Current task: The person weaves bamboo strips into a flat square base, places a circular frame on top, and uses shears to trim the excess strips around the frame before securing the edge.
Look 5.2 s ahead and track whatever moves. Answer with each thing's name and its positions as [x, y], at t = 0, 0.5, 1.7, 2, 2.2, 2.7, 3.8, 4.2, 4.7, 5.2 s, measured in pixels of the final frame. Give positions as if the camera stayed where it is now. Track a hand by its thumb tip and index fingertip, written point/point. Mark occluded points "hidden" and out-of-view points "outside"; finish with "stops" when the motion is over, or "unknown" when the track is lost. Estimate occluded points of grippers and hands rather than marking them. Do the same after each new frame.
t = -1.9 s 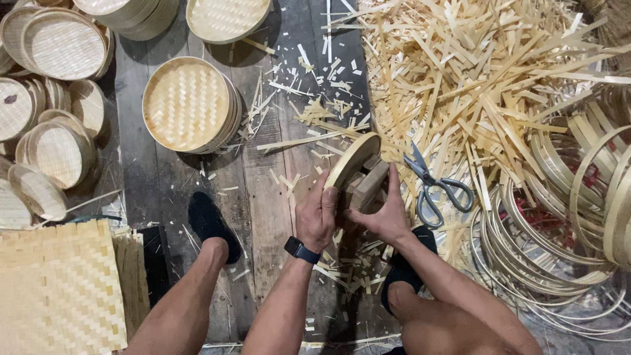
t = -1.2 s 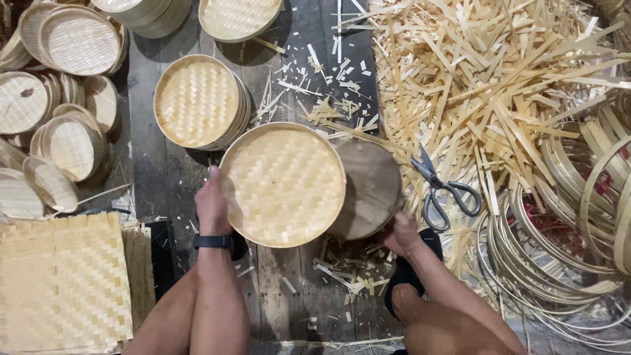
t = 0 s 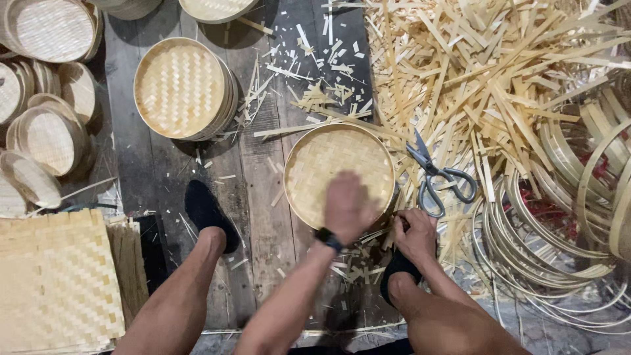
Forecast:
round woven bamboo tray: [339, 176] [335, 158] [134, 73] [158, 81] stops
square woven bamboo mat: [57, 283] [57, 283] [57, 283] [57, 283] [46, 270] [21, 257] [349, 172] [351, 169] [359, 162] [361, 157]
left hand: [370, 195]/[357, 185] [316, 209]/[328, 197] [202, 122]/[198, 111] [136, 194]/[111, 166] [135, 252]/[70, 244] [127, 201]/[73, 176] [296, 177]/[293, 177] [304, 177]/[299, 174] [315, 166]/[298, 159] [354, 187]/[368, 168]
right hand: [397, 220]/[399, 215] [398, 217]/[399, 215] [396, 210]/[397, 207] [400, 208]/[400, 207] [400, 208]/[401, 206] [398, 204]/[398, 201] [398, 175]/[400, 169] [401, 175]/[405, 171] [408, 162]/[411, 161] [418, 157]/[433, 152]

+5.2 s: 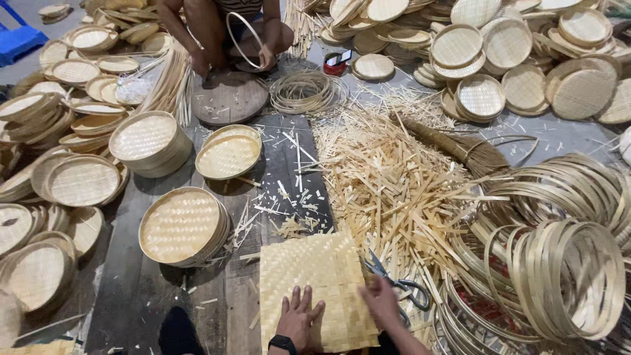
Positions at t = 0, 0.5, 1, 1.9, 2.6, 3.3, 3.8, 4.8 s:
square woven bamboo mat: [315, 292] [319, 290] [321, 288] [315, 284] [318, 271] stops
bamboo hoop frame: hidden hidden [622, 285] [518, 268] [374, 294] [358, 252] [388, 340] [348, 287]
left hand: [311, 322]/[322, 302] [318, 333]/[325, 301] [324, 344]/[327, 297] [342, 261]/[334, 242] [299, 242]/[302, 269] [280, 245]/[290, 262] [342, 264]/[350, 283] [292, 251]/[297, 272]
right hand: [361, 288]/[372, 284] [531, 297]/[558, 296] [591, 298]/[609, 301] [605, 251]/[612, 279] [429, 223]/[437, 257] [431, 237]/[413, 236] [363, 273]/[387, 261] [360, 240]/[380, 236]

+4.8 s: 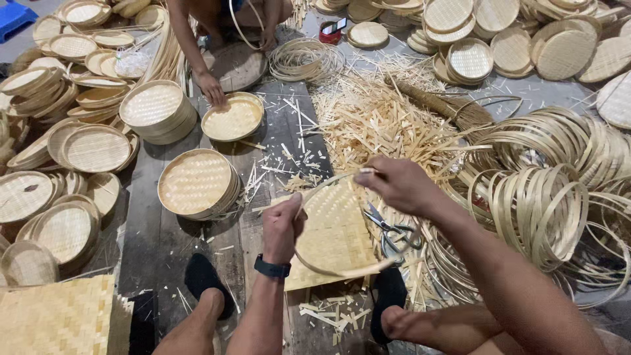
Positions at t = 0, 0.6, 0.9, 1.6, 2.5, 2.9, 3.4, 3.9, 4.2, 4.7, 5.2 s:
bamboo hoop frame: [347, 225] [307, 181] [334, 185] [327, 208] [328, 212] [313, 203] [305, 206] [312, 235] stops
left hand: [297, 198]/[301, 218] [236, 190]/[250, 192] [335, 225]/[327, 210] [257, 191]/[265, 206] [260, 198]/[259, 216] [247, 204]/[260, 216] [246, 215]/[255, 213] [273, 248]/[268, 241] [279, 245]/[273, 242] [277, 245]/[271, 241] [280, 240]/[273, 235]
right hand: [357, 180]/[374, 179] [349, 187]/[347, 180] [359, 162]/[347, 164] [383, 164]/[372, 185] [379, 170]/[393, 193] [370, 182]/[369, 203] [355, 199]/[354, 197] [349, 223]/[351, 219] [354, 220]/[358, 219] stops

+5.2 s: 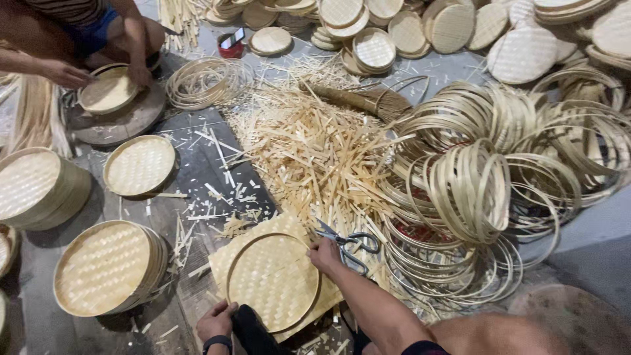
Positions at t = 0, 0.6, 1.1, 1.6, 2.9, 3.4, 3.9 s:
left hand: [235, 302]/[225, 299] [232, 280]/[227, 282] [248, 250]/[247, 247] [251, 243]/[248, 245] [257, 239]/[255, 247] [254, 243]/[253, 253] [243, 250]/[239, 243]
right hand: [308, 252]/[311, 250] [299, 256]/[301, 251] [284, 311]/[266, 303] [281, 313]/[267, 303] [264, 236]/[270, 244] [281, 236]/[286, 244] [245, 249]/[249, 248]

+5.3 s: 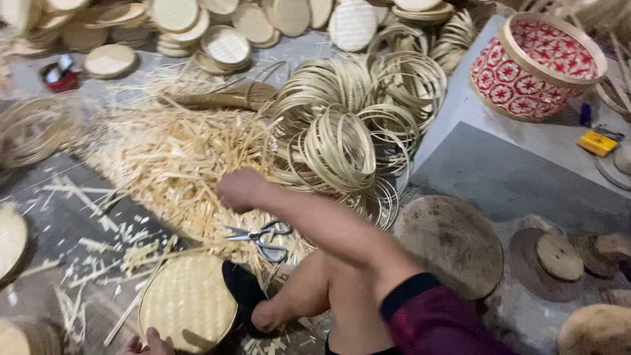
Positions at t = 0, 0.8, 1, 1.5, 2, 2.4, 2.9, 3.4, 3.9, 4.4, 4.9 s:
round wooden mold: hidden hidden hidden [216, 313] [213, 315] [193, 308] [188, 303] [206, 322] [212, 316] stops
square woven bamboo mat: [188, 302] [218, 311] [190, 301] [217, 315] [215, 317] [188, 312] [180, 306] [207, 319] [215, 316] [212, 320] [211, 324]
bamboo hoop frame: [188, 302] [218, 311] [199, 309] hidden hidden hidden hidden hidden hidden hidden hidden
metal shears: [254, 236] [254, 236] [254, 236] [254, 236] [257, 248] [262, 251] [258, 234] [257, 250] [241, 258] [238, 253] [230, 253]
left hand: [152, 333]/[136, 343] [158, 354]/[171, 348] outside [204, 320]/[168, 338] [246, 324]/[198, 295] [231, 317]/[183, 290] [228, 313]/[182, 285] [228, 318]/[180, 319] [235, 294]/[186, 301] [241, 305]/[195, 293] [243, 320]/[206, 291]
right hand: [230, 204]/[236, 208] [240, 277]/[249, 271] [243, 250]/[239, 255] [270, 257]/[272, 250] [291, 263]/[289, 243] [295, 267]/[288, 260] [276, 256]/[290, 258] [277, 269]/[290, 265] [266, 273]/[278, 267] [263, 268]/[271, 254] [253, 272]/[267, 255]

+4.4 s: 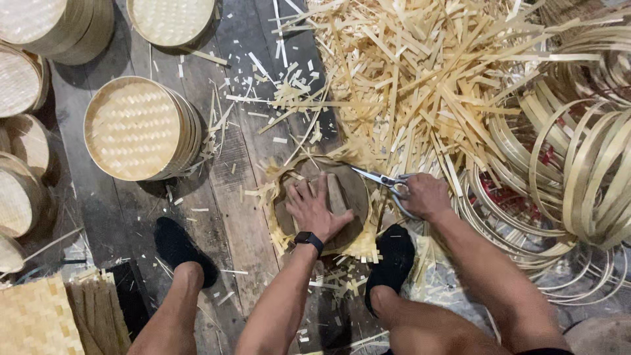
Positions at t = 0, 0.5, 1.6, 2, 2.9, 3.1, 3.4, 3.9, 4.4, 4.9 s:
round wooden mold: [321, 205] [321, 207] [322, 213] [321, 215] [311, 217] [313, 217] [314, 217] stops
square woven bamboo mat: [321, 207] [319, 211] [320, 213] [318, 215] [305, 214] [307, 214] [308, 215] [312, 211] [315, 212] [317, 213]
metal shears: [388, 182] [380, 178] [366, 177] [363, 178] [364, 188] [365, 196] [377, 193] [376, 192] [371, 187] [363, 183]
left hand: [351, 215]/[322, 172] [344, 230]/[332, 180] [358, 220]/[316, 176] [352, 236]/[328, 182] [342, 227]/[297, 190] [336, 232]/[305, 189] [332, 241]/[315, 190] [345, 221]/[293, 190] [342, 232]/[309, 184] [337, 243]/[322, 188]
right hand: [392, 196]/[410, 186] [381, 192]/[406, 185] [377, 182]/[391, 173] [373, 190]/[389, 174] [375, 195]/[390, 194] [374, 190]/[386, 196] [380, 186]/[390, 187] [377, 197]/[394, 192] [385, 194]/[386, 179] [376, 192]/[386, 184]

